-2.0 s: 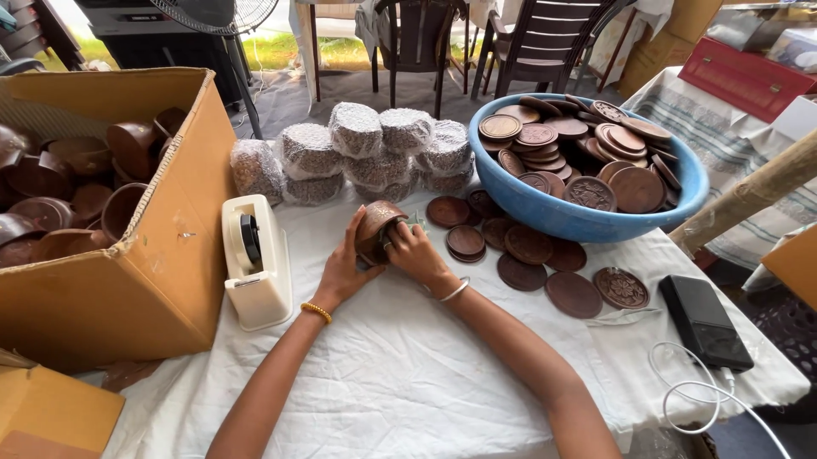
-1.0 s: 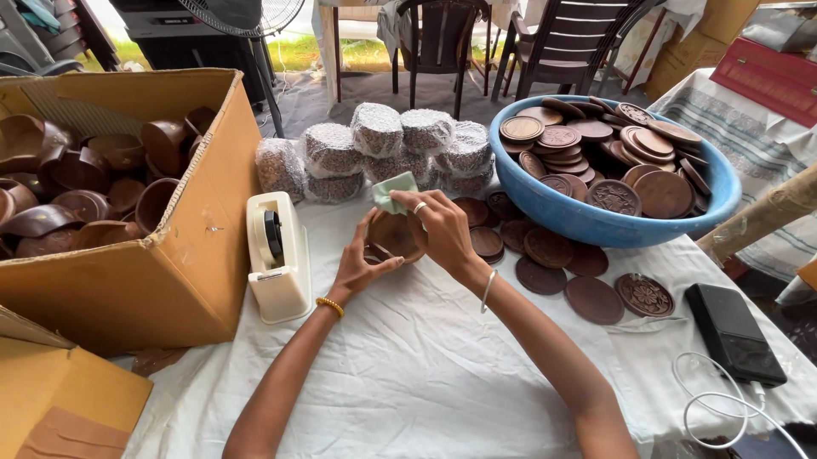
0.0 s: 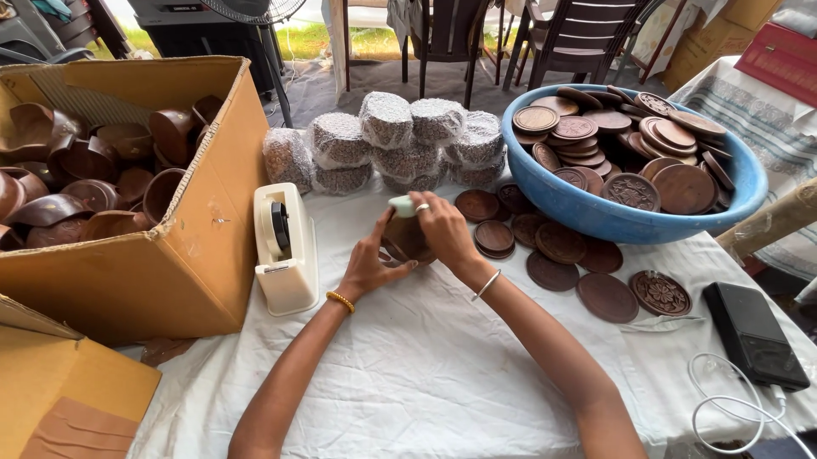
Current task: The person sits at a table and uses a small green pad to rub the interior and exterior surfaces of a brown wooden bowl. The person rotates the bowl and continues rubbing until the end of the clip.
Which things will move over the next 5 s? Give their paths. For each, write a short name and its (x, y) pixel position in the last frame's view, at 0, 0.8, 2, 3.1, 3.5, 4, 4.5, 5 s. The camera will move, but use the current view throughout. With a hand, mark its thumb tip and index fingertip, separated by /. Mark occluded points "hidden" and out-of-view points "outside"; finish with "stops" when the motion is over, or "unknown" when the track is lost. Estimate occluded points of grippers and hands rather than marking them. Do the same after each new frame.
small green pad: (403, 205) (404, 209) (388, 221) (417, 200) (425, 202) (404, 229) (415, 200) (409, 211)
left hand: (414, 264)/(391, 205) (413, 262)/(389, 210) (418, 259)/(393, 228) (425, 273)/(407, 221) (427, 272)/(412, 221) (423, 267)/(397, 228) (428, 275)/(411, 213) (425, 267)/(408, 222)
right hand: (424, 218)/(412, 192) (423, 220)/(409, 196) (391, 236)/(385, 213) (419, 202)/(419, 209) (419, 201)/(430, 198) (400, 229)/(394, 217) (421, 200)/(419, 200) (409, 211)/(413, 205)

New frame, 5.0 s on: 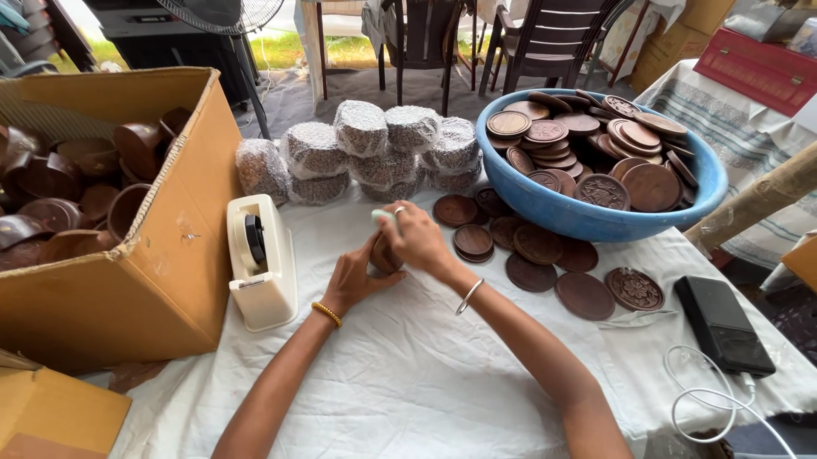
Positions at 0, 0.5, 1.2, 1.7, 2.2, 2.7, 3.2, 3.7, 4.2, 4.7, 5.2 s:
small green pad: (383, 218) (393, 205) (392, 205) (417, 222) (386, 213) (402, 214) (374, 213) (373, 223) (385, 215) (390, 211) (415, 197)
left hand: (402, 273)/(383, 229) (401, 279)/(383, 228) (401, 276)/(383, 226) (402, 277)/(385, 225) (387, 264)/(368, 230) (394, 261)/(368, 232) (392, 260)/(364, 231) (388, 258)/(368, 236) (366, 237)/(362, 221) (373, 240)/(366, 216) (394, 275)/(380, 259)
right hand: (384, 219)/(387, 212) (396, 209)/(400, 212) (394, 207)/(399, 207) (416, 204)/(411, 233) (374, 233)/(407, 204) (407, 226)/(400, 201) (384, 227)/(373, 201) (379, 234)/(365, 212) (392, 224)/(384, 205) (407, 215)/(411, 209) (411, 200)/(426, 209)

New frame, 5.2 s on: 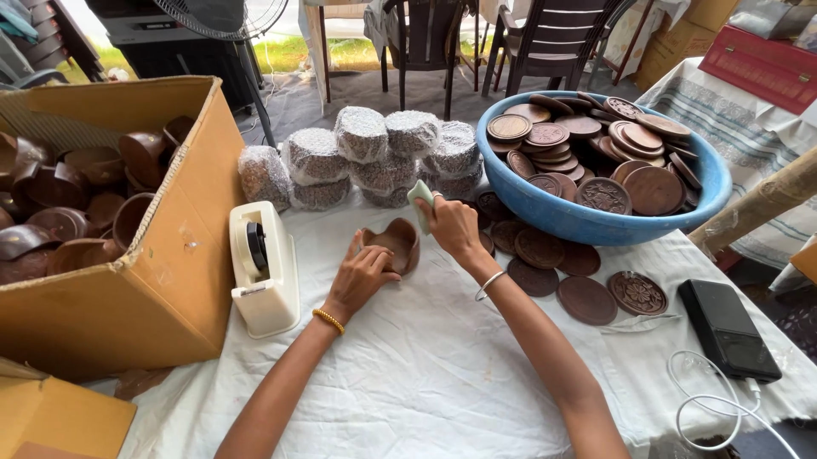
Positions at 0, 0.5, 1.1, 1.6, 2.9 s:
brown wooden bowl: (392, 247) (395, 260) (369, 260) (384, 255) (382, 241)
small green pad: (420, 201) (401, 217) (363, 238) (381, 214) (397, 226)
left hand: (399, 278)/(385, 263) (403, 275)/(382, 252) (388, 264)/(372, 247) (401, 276)/(378, 252) (388, 265)/(370, 248)
right hand: (416, 204)/(431, 213) (405, 215)/(402, 214) (364, 255)/(358, 221) (384, 211)/(384, 219) (405, 219)/(391, 234)

